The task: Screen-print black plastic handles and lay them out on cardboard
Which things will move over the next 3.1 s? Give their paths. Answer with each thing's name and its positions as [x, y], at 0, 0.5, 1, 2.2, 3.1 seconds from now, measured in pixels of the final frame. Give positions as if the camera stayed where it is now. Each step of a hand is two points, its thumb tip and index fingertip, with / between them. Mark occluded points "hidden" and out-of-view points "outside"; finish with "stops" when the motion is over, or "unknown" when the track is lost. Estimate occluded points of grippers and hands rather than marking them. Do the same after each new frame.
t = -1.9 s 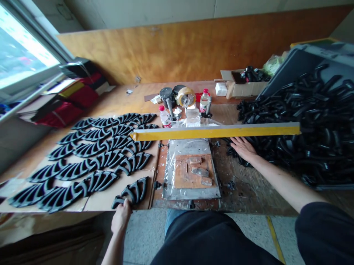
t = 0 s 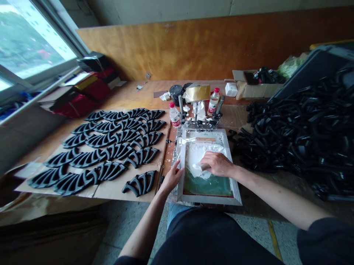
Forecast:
aluminium screen-printing frame: [207, 164] [207, 164] [221, 125] stops
ink-covered squeegee: [201, 167] [200, 141] [204, 114] stops
black plastic handle: hidden hidden [202, 163] [123, 188] [119, 183]
black plastic handle: hidden hidden hidden [244, 147] [194, 167]
left hand: [184, 169]/[180, 160] [181, 165]/[179, 157] [170, 131]/[178, 131] [135, 186]/[126, 189] [142, 186]/[123, 188]
right hand: [204, 169]/[203, 170] [199, 146]/[196, 136] [212, 156]/[215, 157] [241, 149]/[244, 147] [190, 163]/[186, 163]

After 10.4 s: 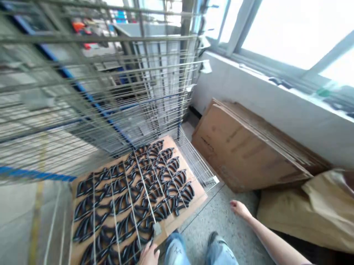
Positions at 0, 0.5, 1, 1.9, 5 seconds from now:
taped cardboard sheet: [246, 151] [252, 149] [257, 154] hidden outside
right hand: [233, 209]/[228, 206] [273, 153]/[275, 145] [269, 155]/[267, 156] unknown

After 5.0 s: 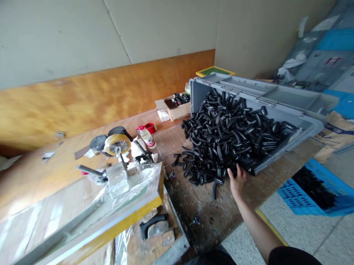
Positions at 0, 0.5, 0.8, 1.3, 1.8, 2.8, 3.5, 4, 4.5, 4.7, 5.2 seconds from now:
aluminium screen-printing frame: [102, 217] [102, 217] [132, 194] [156, 219] [158, 217] [128, 217] [120, 190] [120, 190] [148, 228] [154, 220] [155, 220]
ink-covered squeegee: [118, 180] [118, 180] [118, 180] [118, 180] outside outside outside outside outside outside outside
black plastic handle: [153, 222] [153, 222] [153, 222] [153, 222] [153, 222] [153, 222] outside outside stops
black plastic handle: hidden hidden hidden hidden hidden hidden [191, 188] [152, 225] hidden hidden hidden
right hand: [230, 172]/[238, 167] [198, 177]/[209, 168] [194, 182]/[200, 171] [143, 197]/[140, 181] [145, 240]/[146, 243] [158, 162]/[161, 163] [186, 192]/[190, 192] [157, 223]/[150, 222] unknown

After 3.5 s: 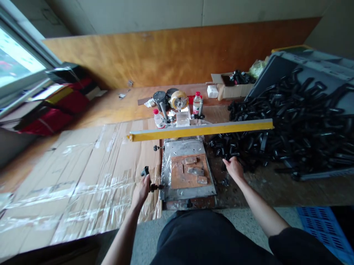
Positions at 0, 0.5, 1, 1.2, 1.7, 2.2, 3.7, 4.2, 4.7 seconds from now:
aluminium screen-printing frame: [192, 128] [192, 128] [196, 165] [195, 164] [195, 165] [194, 166] [197, 133] stops
ink-covered squeegee: [183, 119] [183, 119] [183, 119] [179, 147] [185, 173] [182, 144] [184, 122] stops
black plastic handle: [145, 174] [145, 183] stops
black plastic handle: [227, 159] [193, 167] hidden hidden hidden hidden hidden hidden [183, 168]
left hand: [152, 176]/[155, 184] [146, 151]/[153, 154] [165, 170]/[167, 166] [172, 174]/[168, 167] [172, 174]/[169, 168] [165, 169]/[166, 164] unknown
right hand: [222, 160]/[225, 161] [199, 167]/[193, 164] unknown

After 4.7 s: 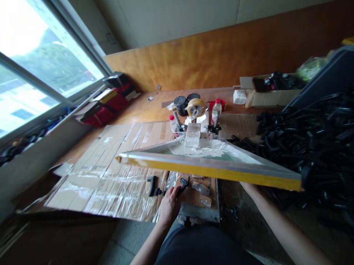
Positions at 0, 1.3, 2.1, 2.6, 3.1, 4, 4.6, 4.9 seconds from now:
black plastic handle: [183, 185] [171, 194] [176, 190] hidden hidden [152, 191] hidden hidden
black plastic handle: hidden hidden hidden hidden hidden [282, 170] [193, 182] [191, 182]
white wiping rag: hidden [184, 191] [203, 192] [233, 130] hidden hidden hidden hidden
right hand: [227, 166]/[223, 162] [189, 191]/[181, 185] [207, 192]/[200, 188] [231, 135]/[229, 133] [234, 168]/[235, 164] [270, 172]/[271, 166] [197, 182]/[193, 180] [191, 185]/[186, 177]

